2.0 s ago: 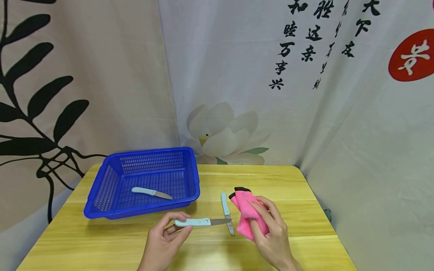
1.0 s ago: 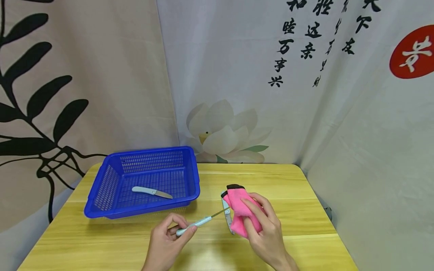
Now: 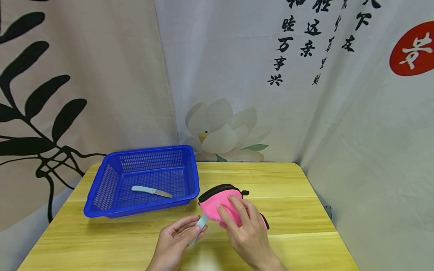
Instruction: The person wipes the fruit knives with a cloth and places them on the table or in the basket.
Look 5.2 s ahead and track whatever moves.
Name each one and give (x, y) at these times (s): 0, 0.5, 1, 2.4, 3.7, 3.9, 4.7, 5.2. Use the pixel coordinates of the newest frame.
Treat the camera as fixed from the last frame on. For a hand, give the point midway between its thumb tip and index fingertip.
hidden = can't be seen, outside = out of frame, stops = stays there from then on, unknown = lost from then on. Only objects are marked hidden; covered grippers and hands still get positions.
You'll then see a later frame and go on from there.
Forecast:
pink cloth with black trim: (225, 205) (222, 207) (233, 197) (219, 206) (226, 200) (219, 206) (229, 197) (237, 192)
left hand: (197, 222) (201, 228) (200, 229) (201, 228) (204, 228) (205, 228) (203, 231) (203, 231)
right hand: (215, 214) (219, 213) (224, 202) (217, 213) (217, 207) (211, 215) (218, 203) (227, 196)

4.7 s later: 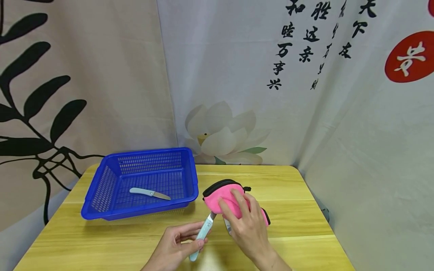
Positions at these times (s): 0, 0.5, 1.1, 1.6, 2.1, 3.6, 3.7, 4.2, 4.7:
pink cloth with black trim: (229, 199) (237, 194) (226, 201) (218, 207) (227, 200) (219, 206) (221, 205) (231, 197) (245, 189)
right hand: (218, 205) (226, 198) (218, 208) (217, 215) (218, 206) (218, 214) (219, 211) (223, 202) (235, 192)

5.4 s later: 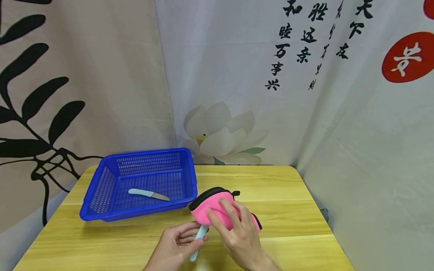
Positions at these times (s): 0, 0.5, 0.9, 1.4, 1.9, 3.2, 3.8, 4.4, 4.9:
pink cloth with black trim: (216, 208) (222, 204) (232, 196) (245, 190) (220, 207) (243, 192) (243, 195) (222, 210) (221, 210)
fruit knife with light blue handle: (203, 230) (205, 225) (205, 227) (204, 226) (203, 227) (203, 224) (199, 221) (194, 222) (194, 221)
left hand: (202, 231) (201, 233) (200, 233) (198, 232) (200, 232) (197, 230) (193, 224) (193, 225) (190, 225)
right hand: (214, 216) (217, 210) (223, 200) (233, 193) (215, 213) (232, 195) (234, 198) (213, 216) (217, 217)

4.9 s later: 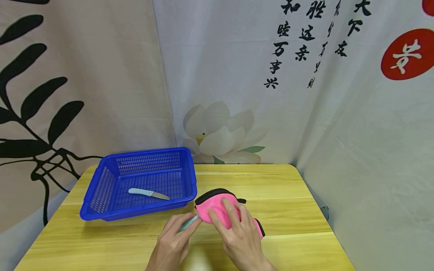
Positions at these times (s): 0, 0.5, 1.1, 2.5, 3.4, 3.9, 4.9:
pink cloth with black trim: (220, 209) (230, 201) (238, 197) (227, 201) (223, 206) (224, 205) (251, 193)
fruit knife with light blue handle: (193, 220) (197, 217) (194, 215) (196, 214) (196, 213) (196, 212) (202, 211)
right hand: (216, 216) (219, 206) (227, 201) (217, 207) (218, 211) (220, 212) (239, 196)

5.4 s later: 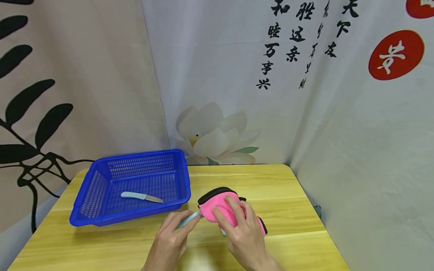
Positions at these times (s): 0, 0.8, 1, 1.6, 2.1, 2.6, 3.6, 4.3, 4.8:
pink cloth with black trim: (223, 207) (229, 203) (233, 200) (237, 196) (219, 210) (221, 208) (242, 198) (256, 205) (258, 206)
fruit knife with light blue handle: (196, 215) (198, 216) (197, 217) (193, 215) (189, 218) (191, 218) (173, 214) (141, 193) (137, 182)
left hand: (189, 222) (188, 223) (187, 223) (185, 221) (186, 222) (187, 223) (172, 216) (142, 195) (130, 182)
right hand: (214, 214) (222, 208) (221, 206) (225, 201) (215, 217) (216, 215) (231, 203) (252, 208) (255, 210)

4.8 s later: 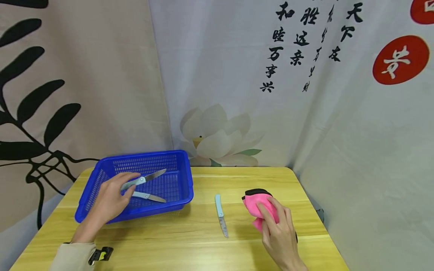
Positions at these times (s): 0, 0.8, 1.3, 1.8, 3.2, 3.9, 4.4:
pink cloth with black trim: (260, 208) (265, 209) (266, 209) (265, 211) (257, 212) (229, 209) (225, 210)
fruit knife with light blue handle: (143, 180) (147, 200) stops
fruit knife with light blue handle: (221, 215) (221, 215) (221, 215) (221, 215) (215, 212) (200, 214) (198, 215)
left hand: (135, 181) (180, 186) (216, 212) (217, 207) (210, 215) (199, 216) (201, 216)
right hand: (257, 211) (261, 212) (263, 212) (262, 214) (253, 215) (223, 213) (212, 216)

